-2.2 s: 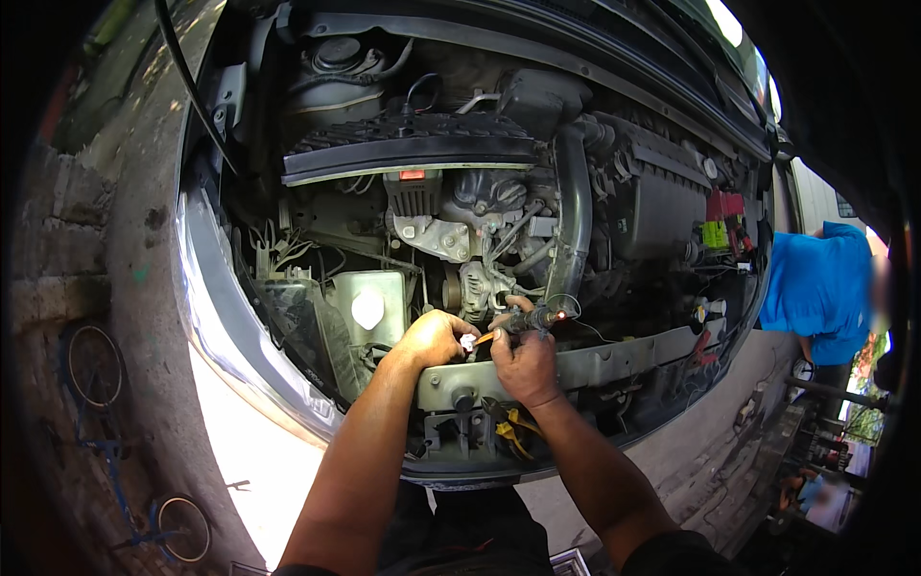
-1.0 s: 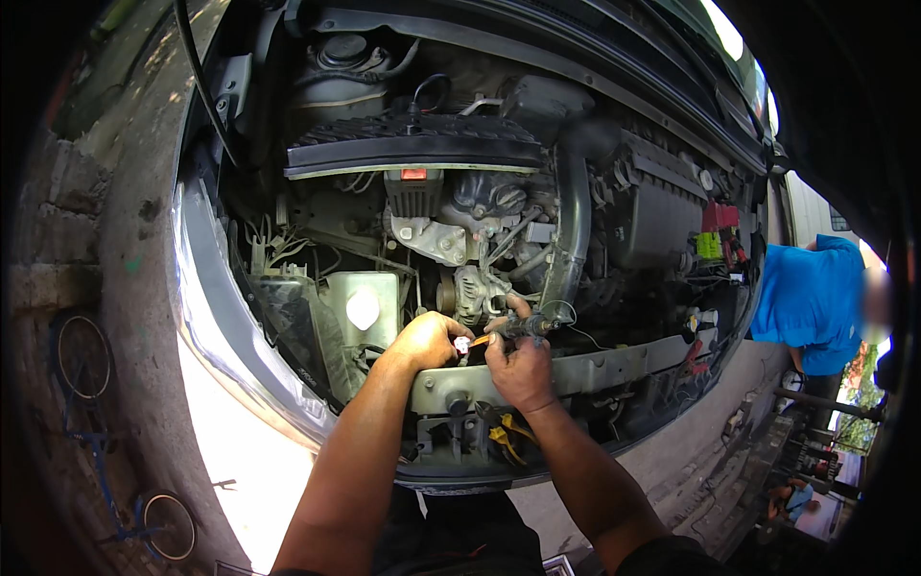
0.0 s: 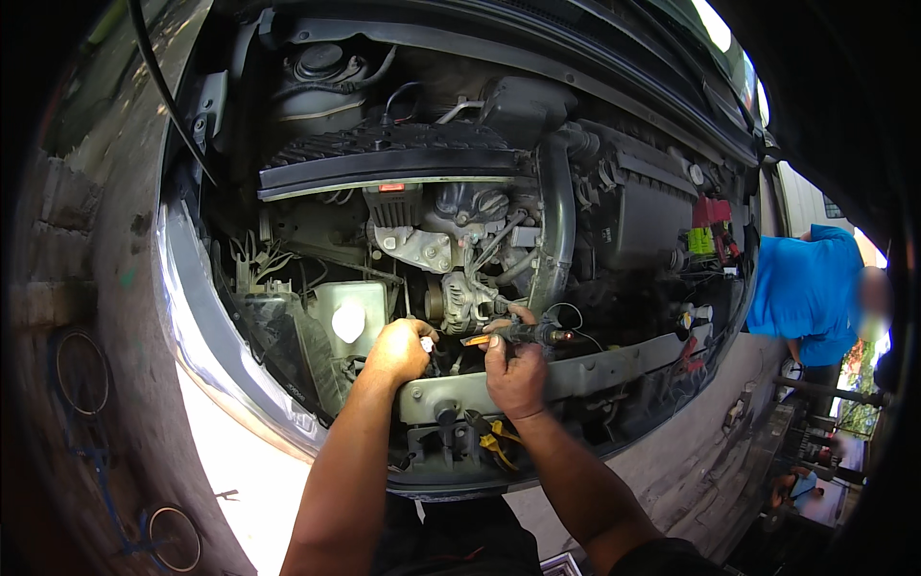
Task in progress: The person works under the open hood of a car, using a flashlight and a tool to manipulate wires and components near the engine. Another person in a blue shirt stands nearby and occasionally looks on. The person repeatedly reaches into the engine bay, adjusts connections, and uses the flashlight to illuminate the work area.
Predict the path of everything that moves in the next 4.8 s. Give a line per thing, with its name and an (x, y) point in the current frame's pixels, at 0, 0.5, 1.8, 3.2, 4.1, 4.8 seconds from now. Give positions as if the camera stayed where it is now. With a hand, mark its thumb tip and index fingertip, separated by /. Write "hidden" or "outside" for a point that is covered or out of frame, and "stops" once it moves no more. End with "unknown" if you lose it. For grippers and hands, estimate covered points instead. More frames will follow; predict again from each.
test light probe with orange tip: (521, 334) (517, 345) (498, 343) (484, 343) (479, 340) (477, 335)
small white and red wire connector: (426, 344) (402, 349) (436, 358) (439, 361) (449, 360) (451, 361)
left hand: (426, 349)/(432, 340) (401, 357)/(407, 343) (437, 365)/(447, 350) (440, 365)/(447, 351) (433, 357)/(428, 333) (374, 359)/(371, 335)
right hand: (490, 341)/(505, 310) (491, 346)/(505, 316) (471, 351)/(482, 318) (459, 355)/(478, 316) stops

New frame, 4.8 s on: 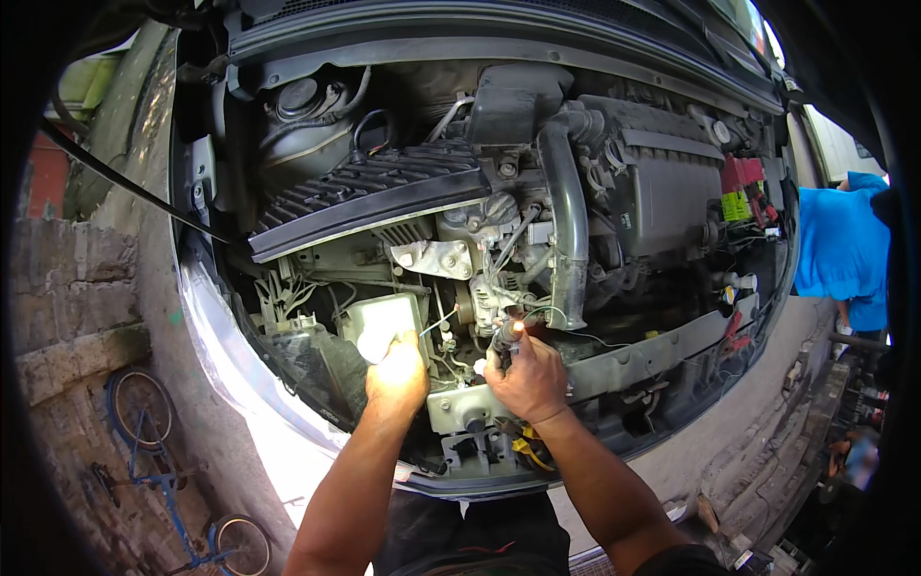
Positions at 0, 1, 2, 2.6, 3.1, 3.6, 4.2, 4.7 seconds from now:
test light probe with orange tip: (505, 338) (510, 334) (516, 334) (525, 328) (519, 330) (516, 323) (498, 306) (470, 311)
left hand: (412, 369)/(407, 345) (451, 323)/(449, 344) (490, 376)/(495, 350) (486, 371)/(493, 344) (486, 370)/(494, 345) (486, 369)/(491, 345) (472, 370)/(476, 348) (460, 364)/(462, 356)
right hand: (492, 354)/(506, 324) (492, 354)/(504, 322) (493, 351)/(512, 325) (502, 346)/(517, 325) (501, 346)/(511, 337) (494, 347)/(511, 332) (484, 333)/(504, 318) (474, 336)/(482, 313)

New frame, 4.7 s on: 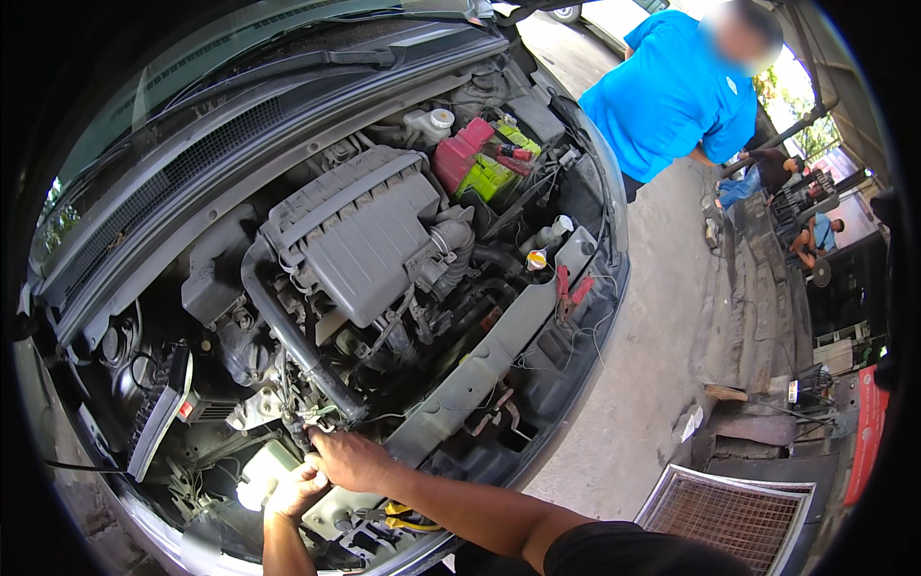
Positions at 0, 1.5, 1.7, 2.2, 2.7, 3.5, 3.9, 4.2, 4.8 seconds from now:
test light probe with orange tip: (301, 436) (312, 472) (314, 477) (345, 468) (359, 441) (354, 433) (353, 434) (353, 435) (414, 461)
small red-handled battery clamp: (509, 157) (536, 129) (528, 125) hidden hidden (528, 139) stops
left hand: (327, 478)/(330, 468) (336, 490)/(333, 489) (338, 492)/(333, 489) (345, 488)/(352, 481) (349, 476)/(353, 478) (357, 478)/(360, 460) (358, 477)/(359, 460) (354, 476)/(358, 460) (346, 477)/(347, 457)
right hand: (312, 455)/(315, 431) (543, 134)/(556, 131) (547, 134)/(553, 133) (559, 134)/(560, 111) (368, 489)/(370, 454) (341, 461)/(354, 450) (341, 462)/(350, 448) (344, 461)/(348, 449) (415, 492)/(422, 468)

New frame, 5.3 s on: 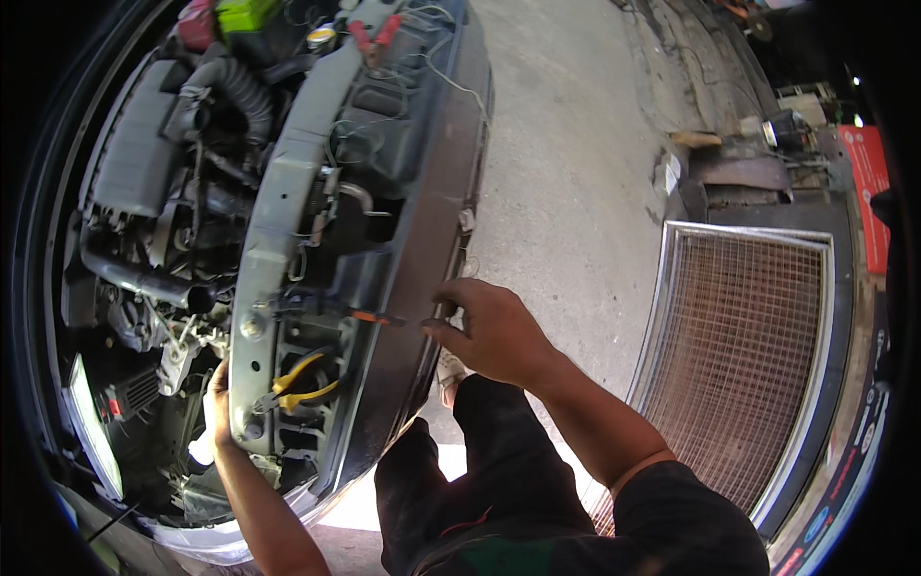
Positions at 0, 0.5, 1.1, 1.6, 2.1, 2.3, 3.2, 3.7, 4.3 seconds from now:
thin black wire: hidden (430, 384) (433, 382) (469, 394) (296, 473) (234, 352) (250, 338) (247, 341) hidden
left hand: (244, 378)/(236, 356) (378, 373)/(378, 372) (386, 373)/(391, 375) (231, 369)/(228, 349) (283, 346)/(275, 326) (289, 340)/(279, 316) (290, 347)/(279, 322) stops
right hand: (430, 326)/(438, 301) (487, 401)/(488, 402) (445, 379)/(444, 375) (491, 415)/(483, 410) (299, 437)/(295, 432) (235, 350)/(232, 338) (259, 341)/(265, 321) (255, 343)/(264, 325) (258, 347)/(267, 328)

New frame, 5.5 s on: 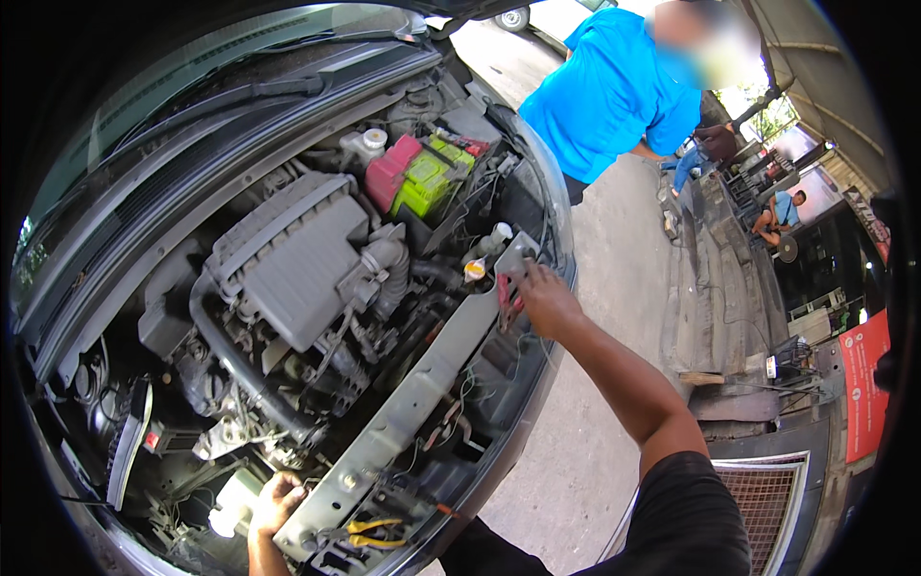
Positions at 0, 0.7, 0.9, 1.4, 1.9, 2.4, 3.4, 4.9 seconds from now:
small white and red wire connector: hidden hidden hidden hidden hidden (322, 483) (323, 478) (285, 485)
large red alligator clamp with lead: (508, 301) (534, 220) (470, 194) (417, 168) (406, 182) stops
thin black wire: hidden hidden hidden hidden hidden hidden (316, 471) (524, 537)
left hand: (303, 492)/(297, 486) (292, 500)/(283, 498) (295, 502)/(285, 497) (303, 504)/(297, 500) (306, 503)/(305, 501) (327, 489)/(325, 476) (329, 486)/(323, 472) (281, 514)/(281, 504)
right hand: (528, 304)/(511, 273) (536, 233)/(515, 221) (459, 195)/(458, 204) (408, 177)/(427, 167) (342, 414)/(347, 403) (317, 471)/(321, 467) (320, 477)/(324, 468) (536, 539)/(538, 538)

